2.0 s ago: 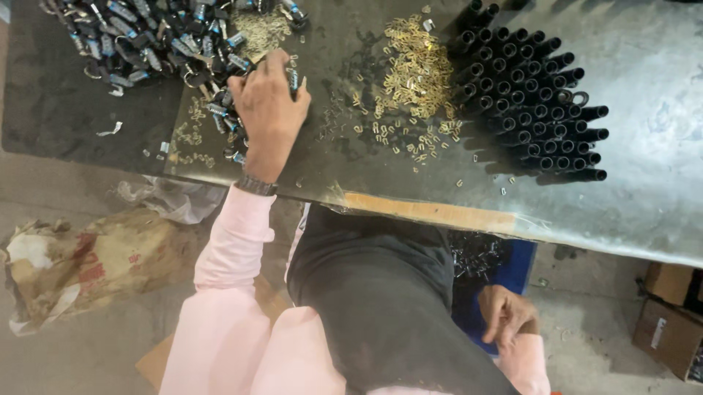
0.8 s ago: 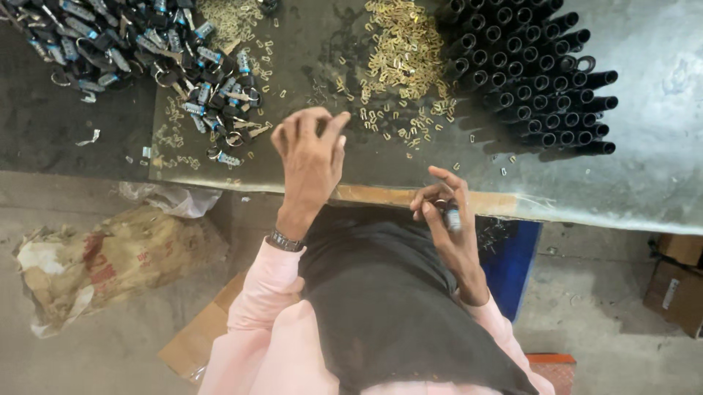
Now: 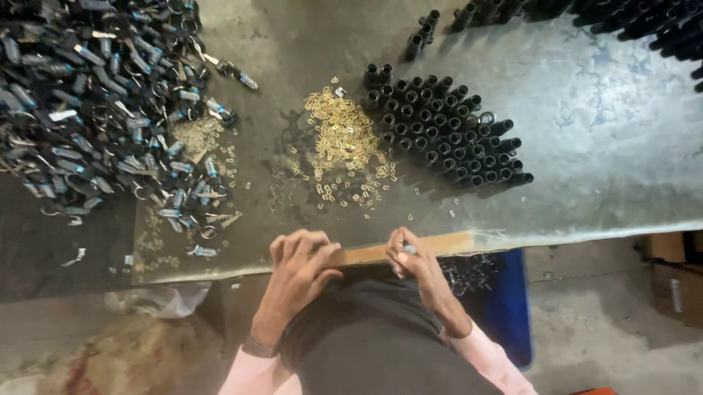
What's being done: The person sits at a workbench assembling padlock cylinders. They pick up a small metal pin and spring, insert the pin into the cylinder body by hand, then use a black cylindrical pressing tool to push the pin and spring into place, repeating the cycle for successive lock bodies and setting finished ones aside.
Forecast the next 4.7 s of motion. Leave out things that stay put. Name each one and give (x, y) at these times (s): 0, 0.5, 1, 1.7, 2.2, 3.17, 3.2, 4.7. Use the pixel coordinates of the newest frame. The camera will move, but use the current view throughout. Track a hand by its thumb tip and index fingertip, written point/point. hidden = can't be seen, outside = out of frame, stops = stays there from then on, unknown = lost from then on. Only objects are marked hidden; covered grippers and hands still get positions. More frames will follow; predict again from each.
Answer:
silver lock cylinder with keys: (409, 249) (394, 234) (388, 233) (387, 238) (388, 238) (389, 240) (389, 240) (368, 260)
left hand: (342, 276)/(334, 246) (326, 250)/(320, 247) (348, 243)/(348, 238) (370, 244)/(371, 234) (373, 240)/(369, 235) (378, 242)/(375, 236) (378, 242)/(375, 236) (374, 267)/(368, 258)
right hand: (394, 253)/(400, 254) (395, 238)/(379, 241) (400, 236)/(379, 237) (391, 248)/(387, 240) (389, 247)/(392, 231) (395, 250)/(396, 241) (395, 250)/(396, 241) (531, 194)/(548, 191)

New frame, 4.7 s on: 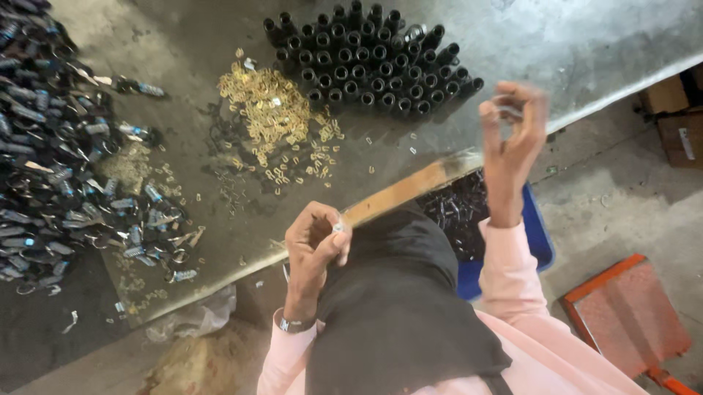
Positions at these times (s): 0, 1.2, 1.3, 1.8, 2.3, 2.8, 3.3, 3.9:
silver lock cylinder with keys: (337, 227) (325, 215) (326, 217) (347, 211) hidden hidden hidden hidden
black cylindrical lock housing: (471, 88) (452, 135) (434, 146) (393, 186) (379, 213) (463, 208) hidden hidden
silver lock cylinder with keys: hidden hidden hidden hidden hidden hidden (166, 215) (377, 227)
left hand: (345, 232)/(337, 225) (317, 225)/(335, 234) (319, 226)/(337, 231) (342, 219)/(350, 216) (366, 231)/(363, 220) (269, 242)/(262, 229) (175, 202)/(160, 209) (321, 228)/(302, 209)
right hand: (483, 97)/(500, 88) (458, 142)/(466, 123) (451, 145)/(432, 136) (403, 163)/(397, 172) (378, 185)/(389, 198) (464, 190)/(464, 196) (401, 225)/(396, 217) (370, 201)/(363, 215)

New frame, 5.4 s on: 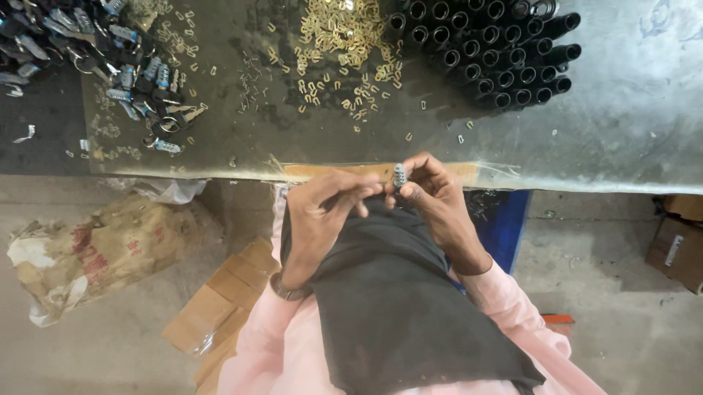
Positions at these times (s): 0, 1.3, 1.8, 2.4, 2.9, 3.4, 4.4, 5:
silver lock cylinder with keys: (400, 178) (411, 179) (401, 177) (383, 184) (364, 169) (355, 165) (360, 155) (361, 162)
black cylindrical lock housing: (558, 86) (558, 86) (558, 86) (558, 86) (565, 91) (506, 193) (429, 154) (419, 156)
left hand: (366, 191)/(370, 178) (392, 178)/(391, 170) (392, 175)/(393, 168) (381, 189)/(381, 177) (363, 178)/(376, 159) (347, 183)/(362, 186) (355, 160)/(359, 170) (355, 166)/(358, 177)
right hand: (402, 186)/(401, 173) (418, 189)/(414, 179) (404, 188)/(407, 179) (525, 137)/(533, 121) (559, 96)/(586, 76) (540, 207)/(518, 186) (456, 130)/(440, 148) (442, 131)/(428, 149)

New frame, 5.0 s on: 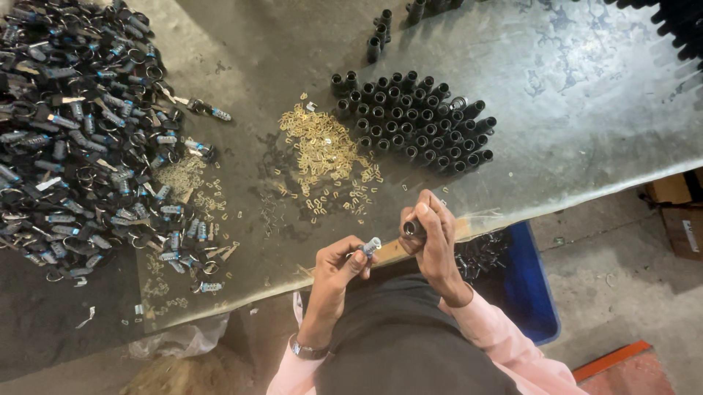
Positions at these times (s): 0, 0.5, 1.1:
silver lock cylinder with keys: (370, 248) (373, 251) (392, 247)
black cylindrical lock housing: (413, 228) (415, 232) (417, 247)
left hand: (366, 252)/(372, 261) (370, 255)/(374, 264) (384, 253)/(383, 256)
right hand: (422, 204)/(418, 220) (425, 206)/(418, 223) (429, 219)/(423, 236)

